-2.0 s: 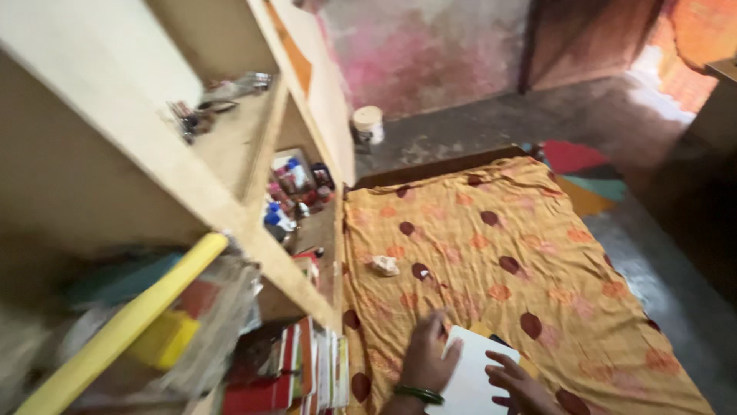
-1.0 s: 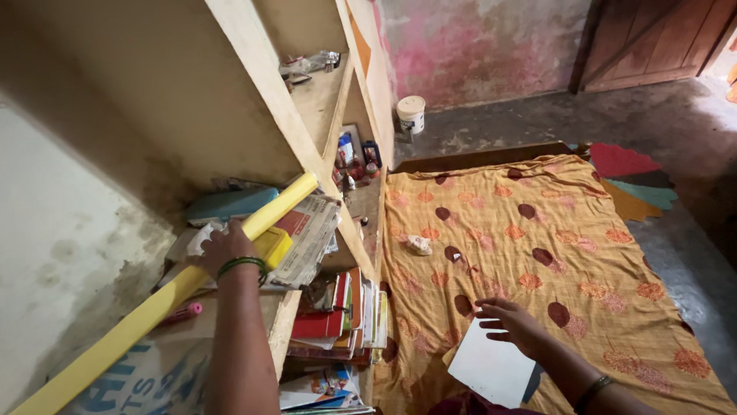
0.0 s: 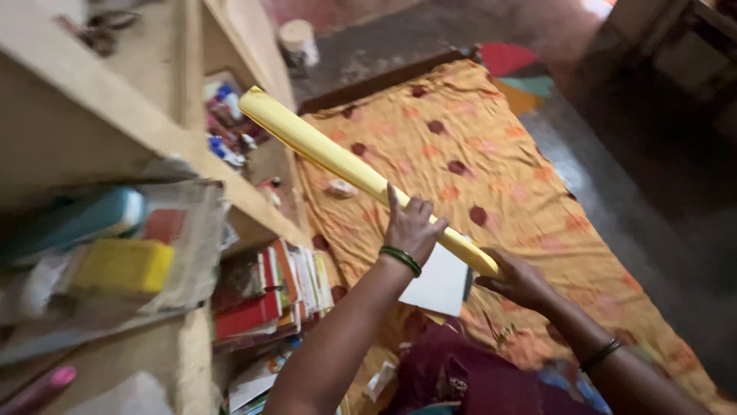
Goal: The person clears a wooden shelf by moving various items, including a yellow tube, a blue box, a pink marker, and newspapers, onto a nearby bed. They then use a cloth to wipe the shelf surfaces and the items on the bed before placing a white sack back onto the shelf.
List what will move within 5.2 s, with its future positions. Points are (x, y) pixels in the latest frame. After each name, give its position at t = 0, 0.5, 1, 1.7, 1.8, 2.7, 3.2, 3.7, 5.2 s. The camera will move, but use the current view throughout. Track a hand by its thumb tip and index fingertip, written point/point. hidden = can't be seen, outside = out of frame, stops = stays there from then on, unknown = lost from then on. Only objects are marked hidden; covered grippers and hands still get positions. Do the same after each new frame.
yellow paper tube: (366, 180) (470, 239) (465, 235) (469, 232) (464, 232) (475, 236) stops
yellow plastic box: (121, 267) (121, 267) (121, 267) (121, 267) (121, 267) (199, 225) (239, 215) (307, 207) (337, 211)
blue pencil box: (75, 225) (75, 225) (75, 225) (75, 225) (75, 225) (75, 225) (75, 225) (75, 225) (131, 204)
small beige packet: hidden hidden hidden hidden hidden hidden (150, 234) (150, 234) (169, 189)
left hand: (433, 226)/(440, 222) (456, 259)/(466, 234) (453, 279)/(458, 258) (464, 272)/(467, 247) (457, 262)/(459, 234) (228, 237)/(179, 201) (269, 239)/(226, 187) (328, 235)/(299, 177) (182, 218)/(172, 169)
right hand: (476, 282)/(479, 252) (492, 272)/(496, 271) (472, 252)/(469, 255) (470, 253)/(468, 246) (464, 253)/(461, 246) (399, 235)/(390, 237) (365, 233)/(353, 232) (339, 222)/(331, 224) (363, 226)/(356, 229)

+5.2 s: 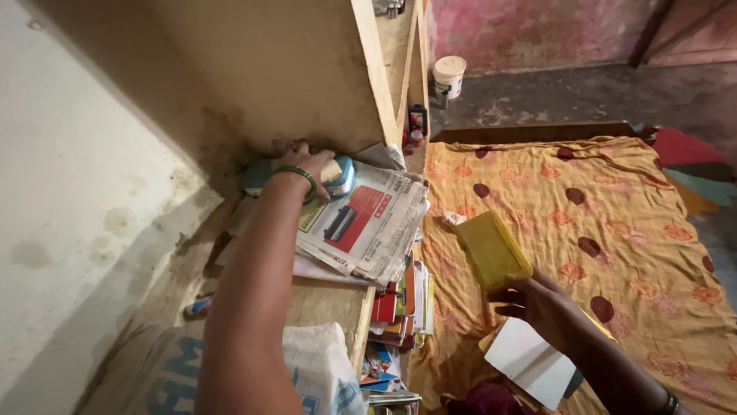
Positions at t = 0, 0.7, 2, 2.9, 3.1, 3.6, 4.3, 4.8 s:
yellow plastic box: (493, 250) (512, 258) outside (582, 374) (583, 378) (588, 383) stops
blue pencil box: (297, 175) (325, 169) (568, 345) (549, 341) (553, 339) (549, 353) stops
small beige packet: (329, 172) (358, 171) hidden hidden (564, 354) (550, 359) (540, 386) (540, 386)
left hand: (324, 203)/(331, 154) (348, 203)/(362, 142) (584, 371)/(604, 368) (551, 363)/(568, 350) (564, 354)/(546, 340) (555, 374)/(528, 342) (658, 405)/(641, 375) (679, 361)/(665, 331)
right hand: (515, 277)/(502, 277) (536, 286)/(524, 284) outside (586, 392)/(580, 394) (584, 394)/(574, 396) (593, 401)/(589, 405) (647, 384)/(628, 367) (655, 353)/(635, 338)

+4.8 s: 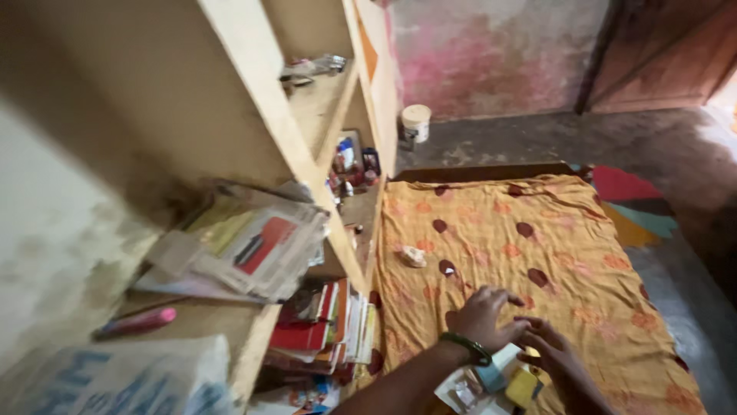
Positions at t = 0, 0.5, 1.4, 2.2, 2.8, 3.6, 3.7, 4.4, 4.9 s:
pink marker: (136, 322) (136, 322) (177, 314) (209, 240) (200, 251) (191, 236) (191, 225) (245, 250) (255, 283)
clear plastic box: (173, 250) (173, 250) (173, 250) (173, 250) (207, 269) (214, 262) (223, 252) (345, 251) (350, 265)
left hand: (524, 324)/(517, 301) (291, 237)/(288, 237) (184, 330)/(182, 318) (227, 237)/(222, 230) (234, 264)/(208, 255) (237, 247)/(227, 251) (244, 236)/(232, 242) (293, 267)/(291, 233) (324, 271)/(306, 246)
right hand: (529, 333)/(519, 323) (471, 312)/(461, 304) (383, 301)/(376, 294) (378, 306)/(373, 299) (366, 310)/(360, 305) (351, 301)/(346, 293) (344, 293)/(341, 277) (387, 267)/(391, 254) (391, 277)/(398, 260)

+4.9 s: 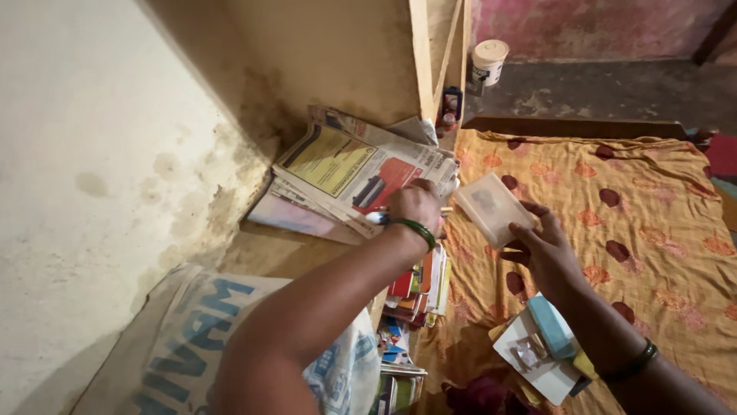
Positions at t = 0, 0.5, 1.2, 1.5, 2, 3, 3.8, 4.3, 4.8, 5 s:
pink marker: (386, 217) (369, 197) (467, 206) (405, 229) (338, 143) (323, 167) (494, 202) (552, 271) (567, 323) (554, 331)
stack of newspapers: (355, 179) (346, 167) (385, 173) (389, 180) (420, 187) (430, 183) (636, 211) (690, 307) (678, 349) (643, 340)
left hand: (429, 207)/(413, 178) (418, 183)/(403, 180) (468, 197)/(446, 189) (471, 218)/(456, 212) (344, 160)/(328, 152) (351, 175)/(331, 185) (520, 223)/(497, 213) (578, 288)/(558, 285) (596, 318)/(583, 324) (583, 318)/(571, 324)
right hand: (517, 226)/(520, 206) (515, 226)/(517, 208) (504, 188)/(457, 204) (462, 216)/(462, 196) (492, 205)/(484, 205) (510, 210)/(495, 212) (692, 282)/(674, 273) (718, 368)/(702, 362) (698, 389)/(678, 386) (658, 374)/(639, 370)

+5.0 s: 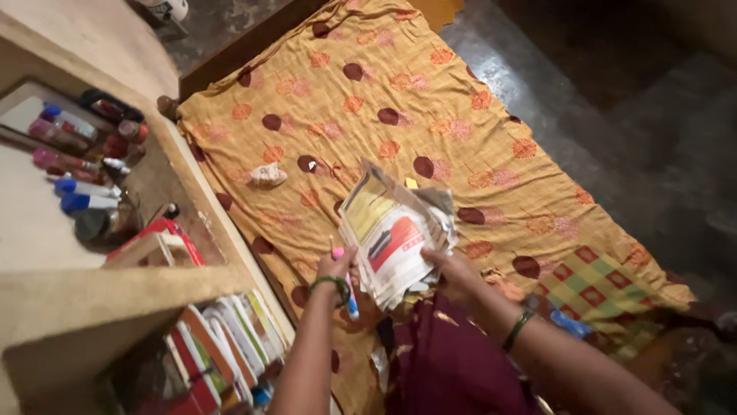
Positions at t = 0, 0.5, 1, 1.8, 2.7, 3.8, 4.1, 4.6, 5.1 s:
pink marker: (344, 280) (362, 267) (391, 254) (406, 218) stops
stack of newspapers: (394, 236) (392, 225) (395, 227) (380, 224) stops
transparent set square: hidden hidden hidden hidden hidden (23, 304) (13, 298) (45, 290) (148, 297)
left hand: (356, 247)/(354, 258) (364, 246)/(365, 249) (389, 237)/(386, 242) (392, 247)/(382, 248) (353, 238)/(348, 227) outside outside (33, 306)/(21, 296) (103, 300)/(109, 296)
right hand: (424, 249)/(415, 255) (409, 240)/(406, 239) (422, 249)/(417, 254) (433, 256)/(439, 251) (399, 254)/(386, 255) (142, 411)/(86, 401) (152, 397)/(81, 392) (159, 398)/(89, 390) (232, 275)/(225, 273)

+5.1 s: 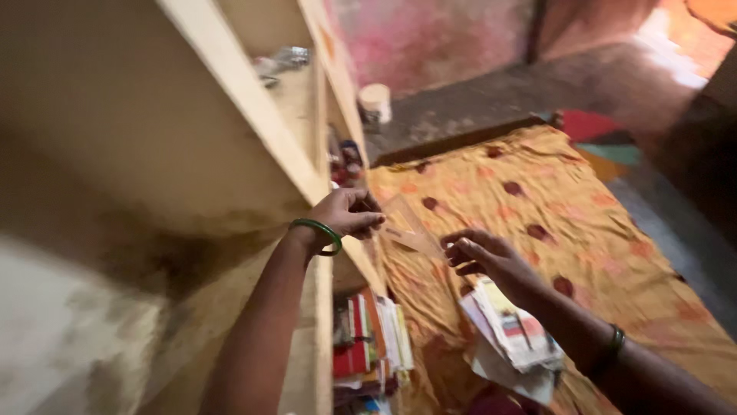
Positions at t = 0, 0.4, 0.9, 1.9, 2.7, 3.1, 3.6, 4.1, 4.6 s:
transparent set square: (405, 228) (518, 238) (555, 290) hidden hidden hidden hidden hidden hidden
left hand: (380, 216)/(377, 217) (500, 222)/(495, 224) (532, 280)/(528, 275) (524, 330)/(523, 332) (540, 325)/(538, 323) (547, 283)/(535, 265) (471, 268)/(450, 237) (336, 329)/(294, 317) (282, 341)/(288, 333)
right hand: (465, 242)/(447, 244) (557, 273)/(543, 273) (592, 306)/(582, 310) (538, 347)/(535, 347) (552, 314)/(544, 313) (541, 293)/(522, 283) (477, 296)/(455, 279) (433, 326)/(410, 314) (425, 340)/(404, 333)

